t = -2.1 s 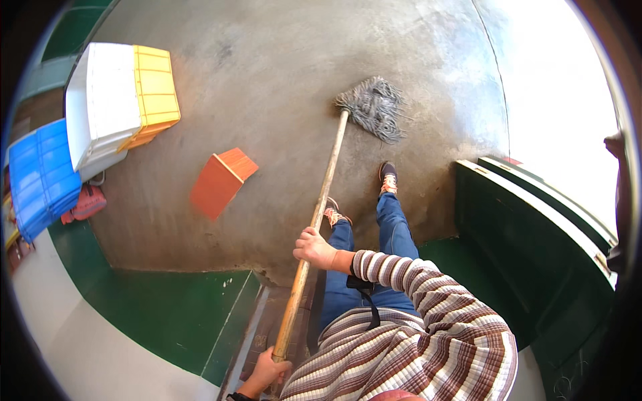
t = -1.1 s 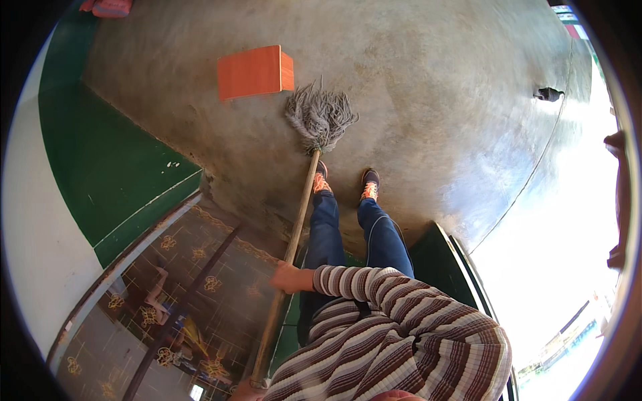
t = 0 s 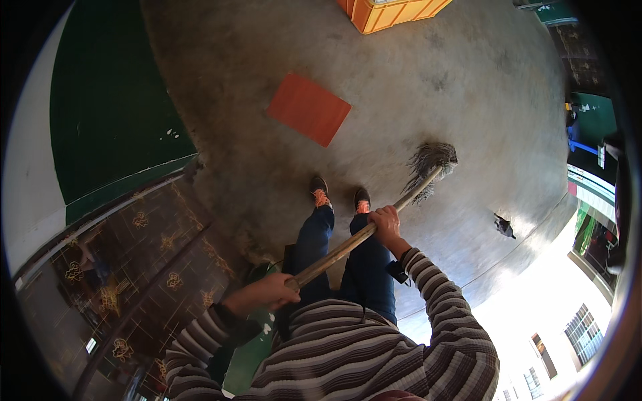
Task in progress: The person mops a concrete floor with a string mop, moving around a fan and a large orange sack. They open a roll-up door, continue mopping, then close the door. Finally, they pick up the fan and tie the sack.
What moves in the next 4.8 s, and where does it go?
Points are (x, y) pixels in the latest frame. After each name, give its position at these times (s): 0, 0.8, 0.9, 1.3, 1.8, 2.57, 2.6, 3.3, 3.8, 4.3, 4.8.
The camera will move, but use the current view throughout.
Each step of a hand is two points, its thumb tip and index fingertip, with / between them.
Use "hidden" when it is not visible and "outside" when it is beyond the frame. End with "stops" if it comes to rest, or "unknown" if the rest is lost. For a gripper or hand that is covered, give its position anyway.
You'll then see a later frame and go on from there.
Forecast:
string mop with wooden handle: (432, 163) (372, 38) (388, 36) (439, 26) (432, 67) (280, 171) (274, 167) (201, 77) (196, 17) outside outside
left hand: (301, 300)/(297, 294) (345, 265)/(339, 249) (353, 243)/(347, 227) (403, 135)/(400, 133) (307, 260)/(303, 253) (313, 382)/(308, 379) (314, 375)/(309, 372) (241, 240)/(237, 235) (182, 162)/(184, 162) (170, 39)/(169, 40) (102, 81)/(107, 71)
right hand: (372, 221)/(372, 221) (352, 131)/(349, 128) (370, 123)/(367, 120) (432, 89)/(429, 86) (368, 176)/(368, 174) (289, 291)/(285, 293) (287, 283)/(283, 285) (234, 191)/(228, 192) (196, 123)/(189, 123) (187, 24)/(184, 19) (191, 33)/(190, 31)

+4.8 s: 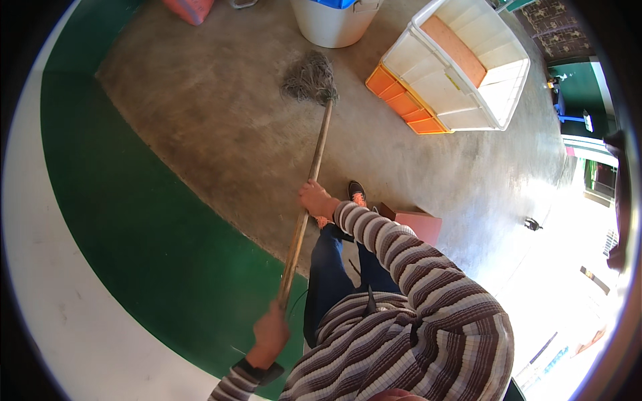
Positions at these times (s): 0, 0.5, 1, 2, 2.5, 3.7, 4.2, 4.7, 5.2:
string mop with wooden handle: (311, 78) (406, 153) (440, 167) (253, 67) (238, 53) (173, 21) outside outside outside
left hand: (282, 319)/(276, 306) (319, 279)/(319, 267) (348, 151)/(353, 183) (60, 99)/(70, 119) unknown
right hand: (310, 207)/(305, 204) (380, 220)/(380, 215) (400, 191)/(401, 189) (175, 92)/(174, 85) (161, 56)/(159, 54) (115, 12)/(117, 10) outside outside outside

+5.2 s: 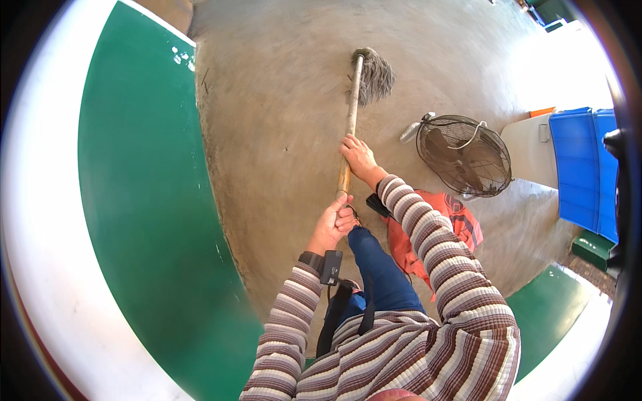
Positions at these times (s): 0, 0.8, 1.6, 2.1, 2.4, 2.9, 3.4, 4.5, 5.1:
string mop with wooden handle: (371, 74) (352, 83) (315, 106) (308, 98) stops
metal wire floor fan: (462, 155) (462, 155) (462, 155) (462, 155) (462, 155) (462, 155) (466, 160) (481, 182) (501, 226)
left hand: (344, 196)/(350, 202) (173, 172)/(179, 171) (96, 157)/(111, 162) (251, 85)/(254, 94) (346, 58)/(343, 65) (432, 56)/(427, 61) (389, 59)/(382, 62) (412, 63)/(405, 64) (480, 83)/(475, 81)
right hand: (346, 160)/(340, 152) (253, 163)/(244, 144) (354, 215)/(359, 213) (408, 197)/(408, 196) (444, 177)/(443, 176) (473, 162)/(472, 164) (479, 140)/(479, 141) (492, 177)/(491, 188) (519, 229)/(510, 238)

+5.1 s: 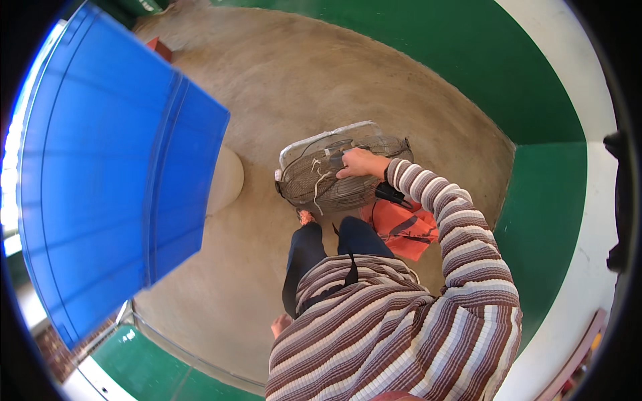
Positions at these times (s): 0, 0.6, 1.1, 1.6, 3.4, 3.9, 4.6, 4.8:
metal wire floor fan: (339, 173) (369, 137) (386, 124) (417, 128) (498, 155) (500, 152) (494, 146) (493, 142)
left hand: (284, 312)/(283, 312) (246, 199)/(247, 200) (245, 116)/(246, 118) (321, 76)/(318, 79) (460, 125)/(456, 128) (490, 180)/(485, 184) (494, 200)/(490, 204) (493, 202)/(488, 206)
right hand: (339, 178)/(351, 168) (374, 130)/(385, 136) (399, 123)/(405, 134) (434, 130)/(433, 144) (508, 155)/(507, 159) (510, 150)/(510, 152) (506, 144)/(505, 145) (507, 137)/(507, 140)

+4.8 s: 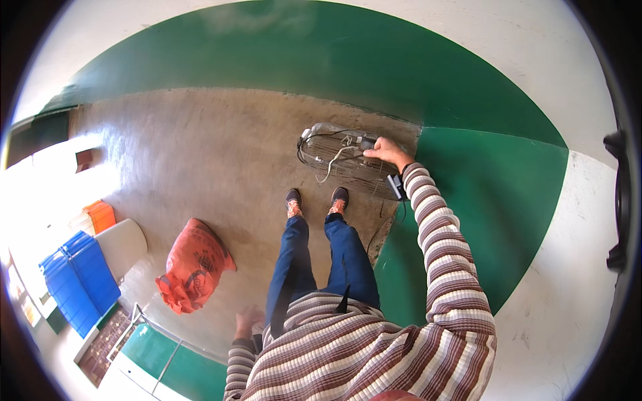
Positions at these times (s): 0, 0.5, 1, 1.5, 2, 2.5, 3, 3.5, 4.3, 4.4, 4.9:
metal wire floor fan: (350, 160) (356, 149) (298, 151) stops
left hand: (254, 306)/(256, 305) (255, 308)/(258, 309) (253, 287)/(257, 286) (234, 283)/(239, 280) (223, 293)/(228, 290) (201, 309)/(209, 308) (186, 295)/(200, 290) (181, 302)/(186, 293) (183, 305)/(188, 298) (179, 304)/(185, 297) (192, 291)/(193, 287)
right hand: (364, 154)/(376, 153) (377, 121)/(385, 128) (411, 121)/(412, 118) (357, 169)/(357, 166) (220, 175)/(220, 172) (170, 237)/(171, 234) (177, 270)/(173, 269) (190, 303)/(192, 298) (209, 277)/(213, 280) (209, 274)/(211, 277) (198, 272)/(204, 275)

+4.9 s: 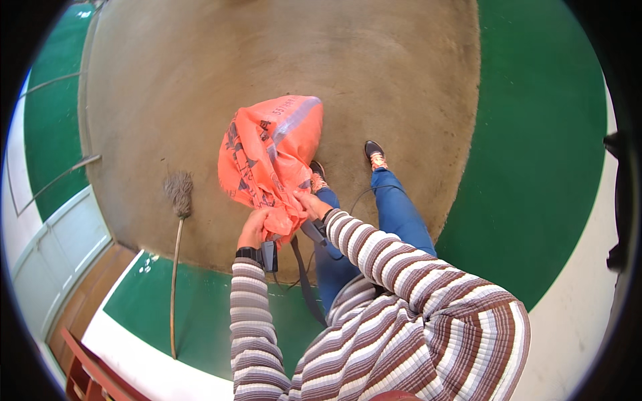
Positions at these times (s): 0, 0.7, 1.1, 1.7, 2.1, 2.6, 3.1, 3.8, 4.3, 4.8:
large orange sack: (270, 157) (277, 159) (313, 171) (366, 187) (373, 191) (385, 193) (380, 192) (388, 202) (391, 229) (406, 211)
left hand: (273, 207)/(280, 208) (296, 204)/(301, 200) (351, 208)/(357, 204) (403, 232)/(406, 230) (408, 238)/(412, 238) (427, 237)/(431, 237) (405, 238)/(406, 236) (403, 260)/(405, 257) (396, 289)/(389, 288) (416, 232)/(415, 223)
right hand: (292, 190)/(285, 193) (309, 192)/(293, 197) (362, 189)/(347, 194) (411, 218)/(400, 222) (411, 226)/(402, 228) (427, 219)/(415, 221) (418, 216)/(425, 208) (428, 205)/(417, 202) (404, 272)/(398, 264) (422, 256)/(415, 249)

